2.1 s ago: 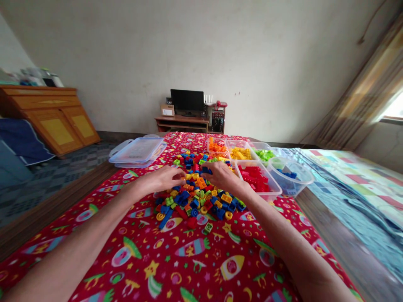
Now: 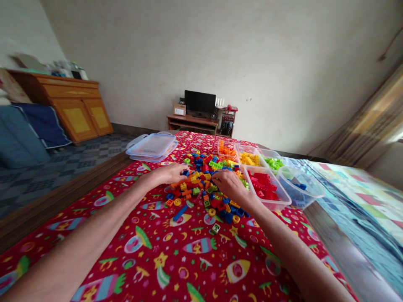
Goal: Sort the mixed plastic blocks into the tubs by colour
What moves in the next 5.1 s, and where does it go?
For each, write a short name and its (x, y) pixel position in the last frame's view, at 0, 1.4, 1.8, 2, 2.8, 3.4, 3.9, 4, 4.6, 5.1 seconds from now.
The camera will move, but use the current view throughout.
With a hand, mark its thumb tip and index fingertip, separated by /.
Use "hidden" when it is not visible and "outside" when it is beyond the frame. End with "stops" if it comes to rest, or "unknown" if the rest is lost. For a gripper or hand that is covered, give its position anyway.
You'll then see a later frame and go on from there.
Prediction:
pile of mixed plastic blocks: (207, 189) (207, 189) (207, 189) (207, 189) (207, 189) (207, 189) (207, 189) (227, 189) (229, 187) (218, 187)
small blue blocks: hidden (227, 166) (224, 169) (221, 172) (298, 157) hidden hidden hidden hidden hidden
left hand: (186, 177)/(188, 176) (210, 183)/(214, 181) (213, 180)/(216, 177) (218, 177)/(210, 170) (215, 176)/(214, 179) (215, 176)/(215, 178) (178, 217)/(178, 185) (191, 205)/(188, 178) (211, 157)/(213, 150) (201, 152)/(203, 156)
right hand: (215, 180)/(214, 184) (225, 169)/(223, 165) (219, 168)/(222, 172) (211, 175)/(212, 172) (291, 157)/(293, 155) (296, 150)/(290, 151) (279, 147)/(274, 150) (277, 148)/(271, 150) (262, 154)/(258, 158) (257, 158)/(252, 163)

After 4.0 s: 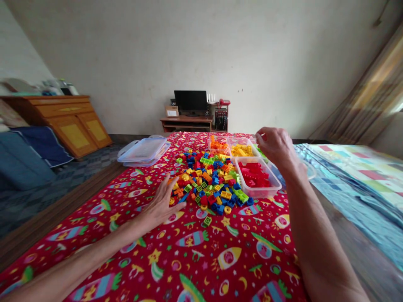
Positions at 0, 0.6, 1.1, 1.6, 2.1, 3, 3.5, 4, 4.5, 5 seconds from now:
pile of mixed plastic blocks: (209, 183) (213, 181) (209, 182) (209, 181) (209, 187) (212, 186) (210, 190) (216, 189) (211, 190) (211, 190)
long yellow block: hidden hidden hidden hidden hidden (207, 170) (207, 170) (207, 170) (216, 166) (228, 154)
left hand: (183, 203)/(178, 178) (197, 154)/(200, 146) (191, 150)/(194, 154) (194, 142)/(201, 147) (209, 149)/(208, 155) (211, 149)/(220, 154) (173, 180)/(175, 172) (206, 175)/(210, 163) (210, 176)/(213, 171) (214, 178)/(220, 172)
right hand: (259, 136)/(255, 139) (246, 143)/(245, 148) (242, 149)/(239, 154) (240, 149)/(238, 156) (235, 151)/(234, 157) (230, 154)/(228, 158) (204, 177)/(197, 169) (224, 172)/(211, 171) (225, 163)/(216, 162) (234, 153)/(231, 153)

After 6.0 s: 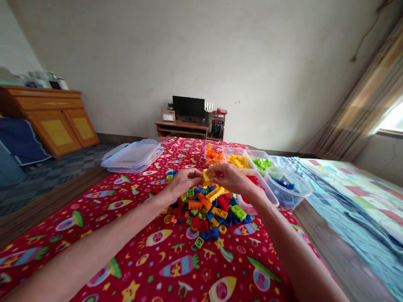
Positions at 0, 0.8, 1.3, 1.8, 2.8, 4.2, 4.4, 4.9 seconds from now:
handful of yellow blocks: (205, 176) (205, 170) (206, 171) (215, 168) (215, 178) (239, 161) hidden hidden
left hand: (206, 179)/(205, 179) (205, 176)/(207, 165) (207, 174)/(207, 164) (210, 180)/(214, 175) (206, 184)/(209, 172) (193, 173)/(198, 174) (194, 173)/(199, 175) (194, 176)/(199, 178)
right hand: (213, 180)/(205, 175) (215, 171)/(210, 168) (210, 172)/(204, 169) (213, 175)/(211, 167) (213, 187)/(210, 181) (244, 146)/(245, 143) (242, 147)/(238, 147) (233, 156)/(228, 157)

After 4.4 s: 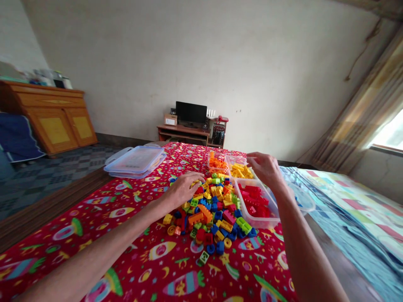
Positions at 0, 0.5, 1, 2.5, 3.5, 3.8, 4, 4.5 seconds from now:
handful of yellow blocks: hidden hidden hidden (209, 191) (223, 182) (220, 183) (210, 185) (217, 177)
left hand: (200, 183)/(205, 184) (200, 185)/(204, 187) (201, 187)/(206, 184) (205, 196)/(212, 194) (207, 186)/(209, 178) (207, 180)/(204, 170) (209, 178)/(207, 171) (200, 198)/(200, 198)
right hand: (249, 159)/(244, 158) (240, 167)/(235, 168) (231, 181)/(227, 185) (217, 194)/(215, 194) (223, 186)/(219, 182) (217, 186)/(212, 177) (207, 189)/(205, 181) (215, 180)/(214, 178)

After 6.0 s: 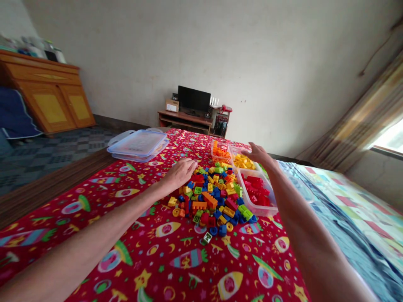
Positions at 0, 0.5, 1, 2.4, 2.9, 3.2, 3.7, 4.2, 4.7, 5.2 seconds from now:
small yellow blocks: hidden hidden (213, 175) (216, 170) (215, 171) (216, 173) (218, 180) (248, 160) hidden hidden
left hand: (198, 164)/(198, 171) (198, 171)/(199, 175) (210, 180)/(214, 180) (206, 185)/(210, 183) (213, 177)/(211, 168) (216, 173)/(213, 166) (200, 168)/(203, 165) (198, 171)/(203, 170) (198, 171)/(202, 172) (185, 162)/(192, 161)
right hand: (243, 150)/(247, 145) (221, 173)/(218, 175) (221, 178)/(218, 181) (219, 170)/(218, 173) (216, 173)/(216, 174) (211, 178)/(210, 174) (216, 179)/(215, 179) (246, 150)/(247, 148) (234, 164)/(232, 169) (214, 182)/(212, 187)

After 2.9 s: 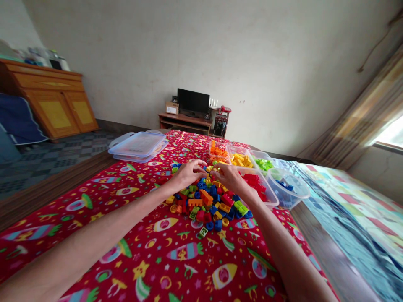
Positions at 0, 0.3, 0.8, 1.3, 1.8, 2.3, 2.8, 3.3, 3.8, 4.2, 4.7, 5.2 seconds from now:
small yellow blocks: (211, 169) (212, 171) (214, 178) (245, 158) hidden hidden hidden hidden hidden hidden hidden hidden
long orange blocks: (201, 200) (201, 200) (201, 200) (201, 200) (201, 200) (201, 200) (201, 200) (198, 200) (200, 202) (198, 199) (201, 190) (221, 148)
left hand: (209, 175)/(207, 167) (211, 170)/(209, 164) (197, 167)/(200, 164) (195, 170)/(200, 169) (194, 170)/(199, 171) (182, 161)/(189, 160) (184, 161)/(189, 160) (180, 172)/(186, 169) (182, 173)/(188, 171) stops
right hand: (211, 171)/(212, 172) (207, 176)/(206, 172) (212, 177)/(211, 177) (243, 149)/(244, 146) (229, 162)/(227, 166) (210, 179)/(208, 184) (206, 186)/(205, 189) (200, 195)/(198, 190) (206, 196)/(198, 193) (199, 200)/(191, 197) (203, 192)/(198, 193) (220, 150)/(217, 149)

